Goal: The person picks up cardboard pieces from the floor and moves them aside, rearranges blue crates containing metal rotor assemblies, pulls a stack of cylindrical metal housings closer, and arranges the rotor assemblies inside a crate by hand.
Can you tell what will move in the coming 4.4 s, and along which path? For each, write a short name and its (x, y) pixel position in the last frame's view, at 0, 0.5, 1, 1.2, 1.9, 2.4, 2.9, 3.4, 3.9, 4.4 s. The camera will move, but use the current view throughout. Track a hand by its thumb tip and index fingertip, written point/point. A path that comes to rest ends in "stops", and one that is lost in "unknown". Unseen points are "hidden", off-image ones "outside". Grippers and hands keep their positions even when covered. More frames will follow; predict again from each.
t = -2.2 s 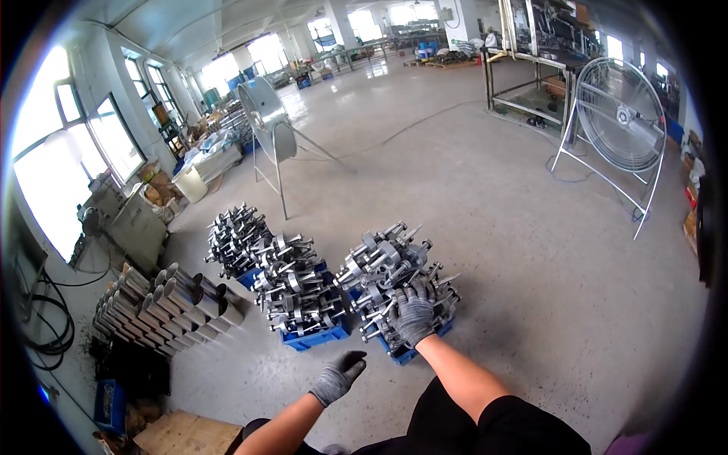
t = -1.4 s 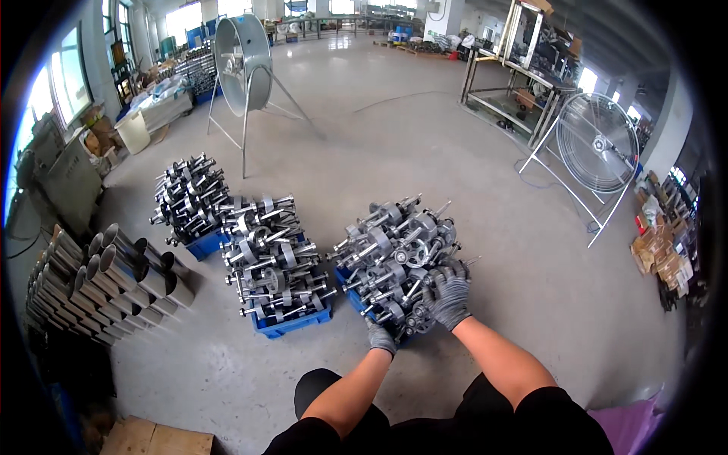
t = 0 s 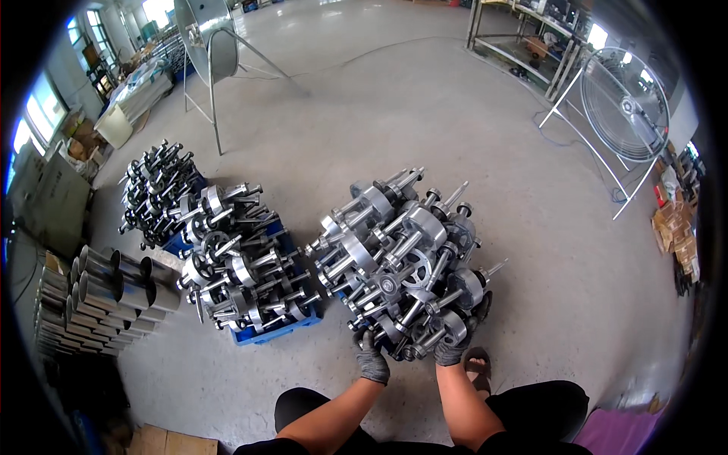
blue crate of metal rotor assemblies: (403, 264) (403, 269) (401, 270) (404, 261) (357, 192) (353, 194) (366, 191) stops
blue crate of metal rotor assemblies: (248, 265) (248, 265) (248, 265) (248, 265) (248, 265) (245, 267) (253, 262) (248, 263) (242, 263) (260, 254)
left hand: (367, 331)/(364, 327) (361, 334)/(360, 328) (358, 334)/(358, 329) (360, 324)/(359, 317) (259, 290)/(242, 272) (208, 256)/(200, 244) (221, 253)/(208, 230) (217, 253)/(210, 240) (211, 258)/(203, 242) (260, 330)/(265, 334)
right hand: (479, 310)/(456, 286) (482, 308)/(444, 283) (474, 307)/(438, 286) (471, 304)/(447, 282) (404, 209)/(423, 194) (421, 196)/(426, 190) (346, 317)/(347, 307) (259, 330)/(266, 324) (248, 339)/(244, 329) (232, 308)/(201, 269)

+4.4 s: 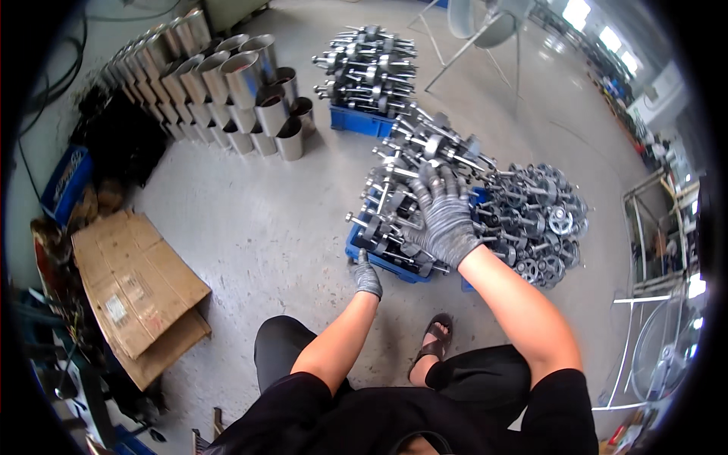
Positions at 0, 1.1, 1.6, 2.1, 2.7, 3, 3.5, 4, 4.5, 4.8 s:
blue crate of metal rotor assemblies: (419, 196) (417, 176) (418, 172) (419, 173) (424, 170) (417, 163) (415, 165) (431, 170) (419, 172) (409, 178)
left hand: (361, 247)/(353, 250) (386, 217)/(372, 222) (390, 206)/(376, 211) (386, 203)/(371, 212) (354, 241)/(347, 233) (358, 240)/(352, 235) (396, 223)/(400, 217) (408, 224)/(407, 224) (387, 227)/(385, 227) (356, 226)/(366, 221)
right hand: (409, 227)/(420, 177) (434, 186)/(442, 155) (436, 175)/(439, 147) (431, 169)/(432, 141) (403, 171)/(409, 142) (392, 169)/(397, 140) (415, 175)/(417, 146) (432, 244)/(433, 239) (450, 224)/(455, 213) (405, 209)/(419, 194)

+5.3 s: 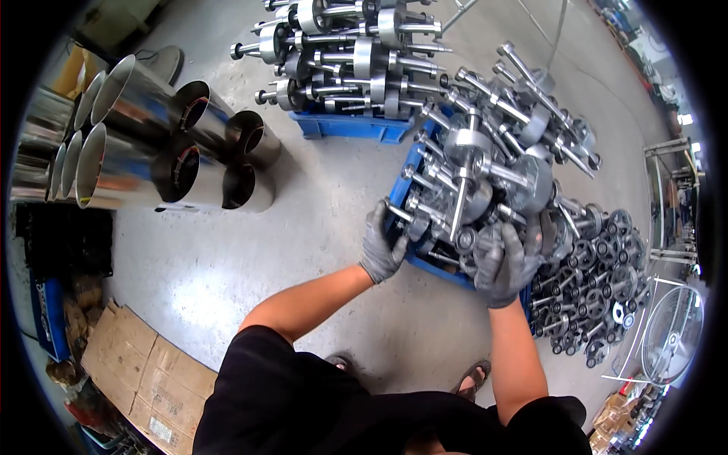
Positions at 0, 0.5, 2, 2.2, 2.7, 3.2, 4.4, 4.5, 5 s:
blue crate of metal rotor assemblies: (586, 282) (586, 282) (586, 282) (586, 282) (586, 282) (533, 241) (566, 269) (555, 267) (512, 253)
blue crate of metal rotor assemblies: (489, 176) (504, 145) (494, 87) (508, 89) (496, 87) stops
left hand: (409, 236)/(389, 203) (442, 213)/(445, 189) (427, 191)/(425, 173) (418, 259)/(416, 246) (448, 279)/(449, 267) (519, 369)/(540, 363) (589, 323)/(604, 316) (578, 316)/(593, 313) (522, 222)/(539, 204)
right hand: (499, 244)/(511, 223) (531, 193)/(535, 168) (527, 80)/(526, 69) (535, 83)/(536, 72) (649, 303)/(653, 292) (578, 311)/(568, 308) (547, 299)/(544, 288) (530, 306)/(527, 296) (509, 329)/(504, 323)

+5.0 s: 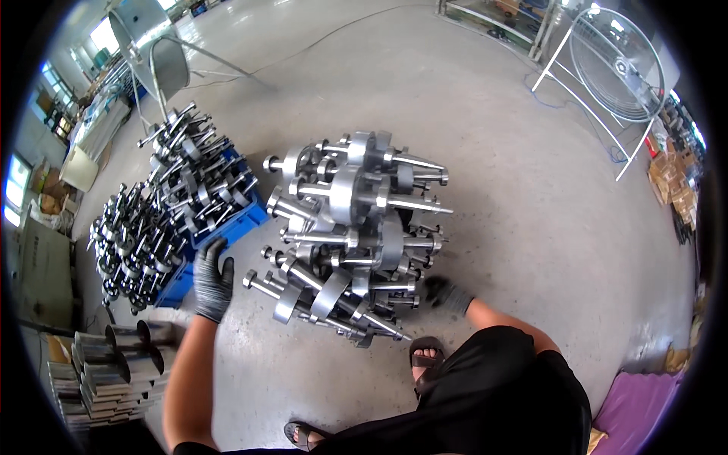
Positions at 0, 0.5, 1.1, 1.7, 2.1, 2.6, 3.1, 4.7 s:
blue crate of metal rotor assemblies: (350, 239) (359, 239) (357, 252) (371, 245) (371, 240) (368, 245) (363, 264) (337, 290)
left hand: (232, 261)/(224, 241) (365, 333)/(384, 330) (364, 317)/(378, 316) (371, 308)/(362, 306) (368, 307)/(359, 305) (349, 309)/(344, 310) (313, 310)/(309, 299) (313, 349)/(320, 341)
right hand: (426, 283)/(423, 282) (449, 113)/(432, 112) (399, 118)/(401, 111) (371, 138)/(364, 122) (398, 126)/(394, 125) (385, 141)/(388, 148) (327, 219)/(351, 225) (411, 235)/(397, 234)

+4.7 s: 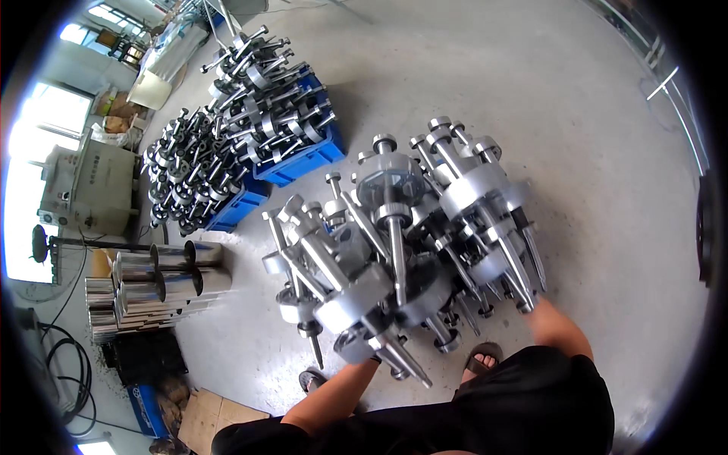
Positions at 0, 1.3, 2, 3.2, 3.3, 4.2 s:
blue crate of metal rotor assemblies: (404, 245) (304, 182) (316, 171) (316, 185) (327, 178) (336, 171)
stack of cylindrical metal housings: (168, 273) (168, 273) (168, 273) (168, 273) (168, 273) (152, 281)
left hand: (359, 303)/(369, 295) (295, 257)/(312, 257) (301, 233)/(313, 237) (311, 264)/(314, 260) (273, 249)/(276, 243) (131, 271)/(129, 268)
right hand: (498, 224)/(484, 216) (433, 178)/(428, 176) (477, 201)/(472, 196) (302, 114)/(295, 95) (313, 101)/(306, 79) (335, 103)/(325, 80)

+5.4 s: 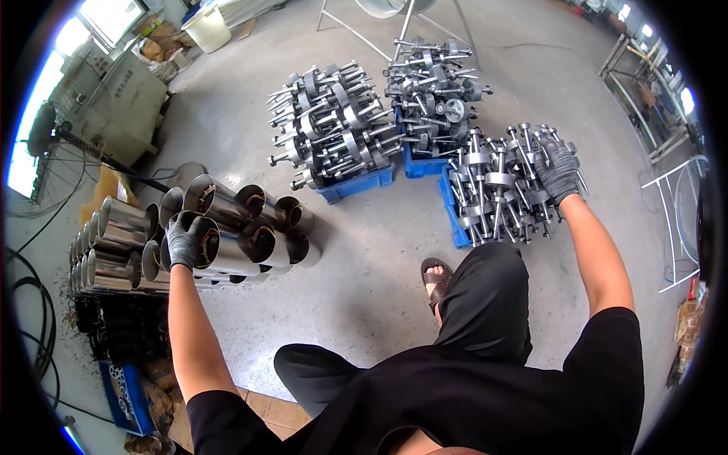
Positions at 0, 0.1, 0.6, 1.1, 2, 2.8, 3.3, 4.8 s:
stack of cylindrical metal housings: (237, 227) (238, 228) (237, 228) (236, 229) (237, 232) (236, 234) (235, 224) (233, 245)
right hand: (540, 155)/(543, 140) (541, 156)/(544, 140) (542, 155)/(545, 141) (497, 135)/(499, 121) (304, 226)/(293, 228) (311, 202)/(308, 202) (371, 169)/(370, 166) (373, 195)/(369, 191)

